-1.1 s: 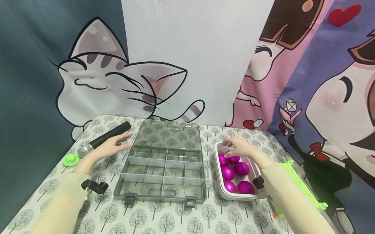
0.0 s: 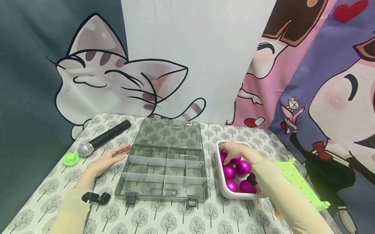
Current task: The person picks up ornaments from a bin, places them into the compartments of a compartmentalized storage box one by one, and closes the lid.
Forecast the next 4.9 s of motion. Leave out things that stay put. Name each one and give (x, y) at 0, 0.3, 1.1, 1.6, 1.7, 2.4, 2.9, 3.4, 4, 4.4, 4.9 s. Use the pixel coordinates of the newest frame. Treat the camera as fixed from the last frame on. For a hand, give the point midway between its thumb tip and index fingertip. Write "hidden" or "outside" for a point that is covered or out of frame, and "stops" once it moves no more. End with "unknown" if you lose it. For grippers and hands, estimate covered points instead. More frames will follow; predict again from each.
magenta ball ornament: (236, 159) (235, 159) (235, 159) (234, 159) (234, 158) (230, 140) (215, 128) (183, 122) (158, 135) (154, 144) (152, 147)
right hand: (221, 160) (221, 161) (222, 161) (221, 159) (221, 157) (228, 140) (213, 127) (181, 121) (154, 134) (150, 144) (148, 148)

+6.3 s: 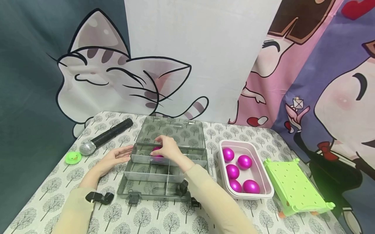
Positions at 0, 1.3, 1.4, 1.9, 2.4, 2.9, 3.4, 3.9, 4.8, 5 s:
magenta ball ornament: (228, 155) (228, 155) (228, 155) (228, 155) (227, 156) (227, 157) (227, 156) (228, 154) (222, 140) (211, 138)
right hand: (152, 147) (221, 137) (223, 140) (227, 151) (225, 155) (224, 158) (223, 158) (224, 156) (219, 140) (208, 139)

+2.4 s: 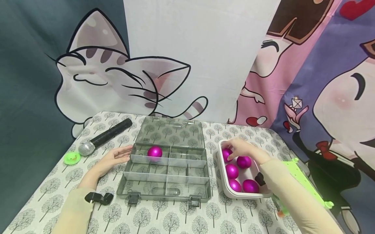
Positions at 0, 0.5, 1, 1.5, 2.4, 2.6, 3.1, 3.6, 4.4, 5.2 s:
magenta ball ornament: (227, 155) (227, 156) (226, 156) (227, 154) (221, 140) (211, 138) (191, 145) (186, 150) (180, 155) (180, 155)
right hand: (224, 155) (224, 157) (223, 158) (224, 156) (218, 140) (207, 139) (187, 147) (182, 152) (183, 154) (197, 140)

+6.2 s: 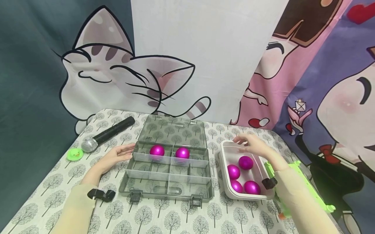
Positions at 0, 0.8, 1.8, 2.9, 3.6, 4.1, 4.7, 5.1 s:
magenta ball ornament: (246, 163) (246, 163) (245, 163) (244, 158) (238, 148) (223, 137) (188, 131) (163, 137)
right hand: (236, 147) (242, 160) (243, 166) (242, 160) (236, 149) (221, 138) (184, 132) (159, 138)

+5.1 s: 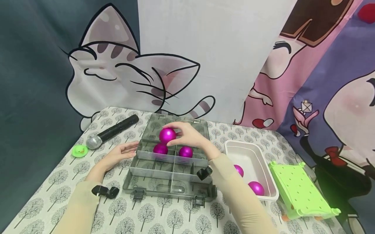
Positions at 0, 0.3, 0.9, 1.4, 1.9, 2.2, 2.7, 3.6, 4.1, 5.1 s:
magenta ball ornament: (168, 136) (153, 145) (147, 158) (146, 160) (142, 163) stops
right hand: (164, 136) (149, 147) (141, 161) (141, 163) (141, 163) (142, 158) (160, 137) (224, 135) (234, 151) (234, 174)

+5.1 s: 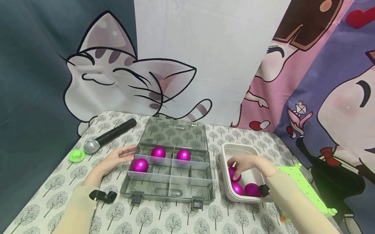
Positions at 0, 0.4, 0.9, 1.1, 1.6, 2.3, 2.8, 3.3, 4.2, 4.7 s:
magenta ball ornament: (234, 174) (235, 174) (235, 173) (234, 169) (235, 155) (223, 141) (198, 137) (174, 148) (164, 164) (163, 166)
right hand: (231, 176) (232, 178) (233, 178) (231, 173) (232, 156) (220, 142) (194, 138) (170, 149) (158, 167) (158, 168)

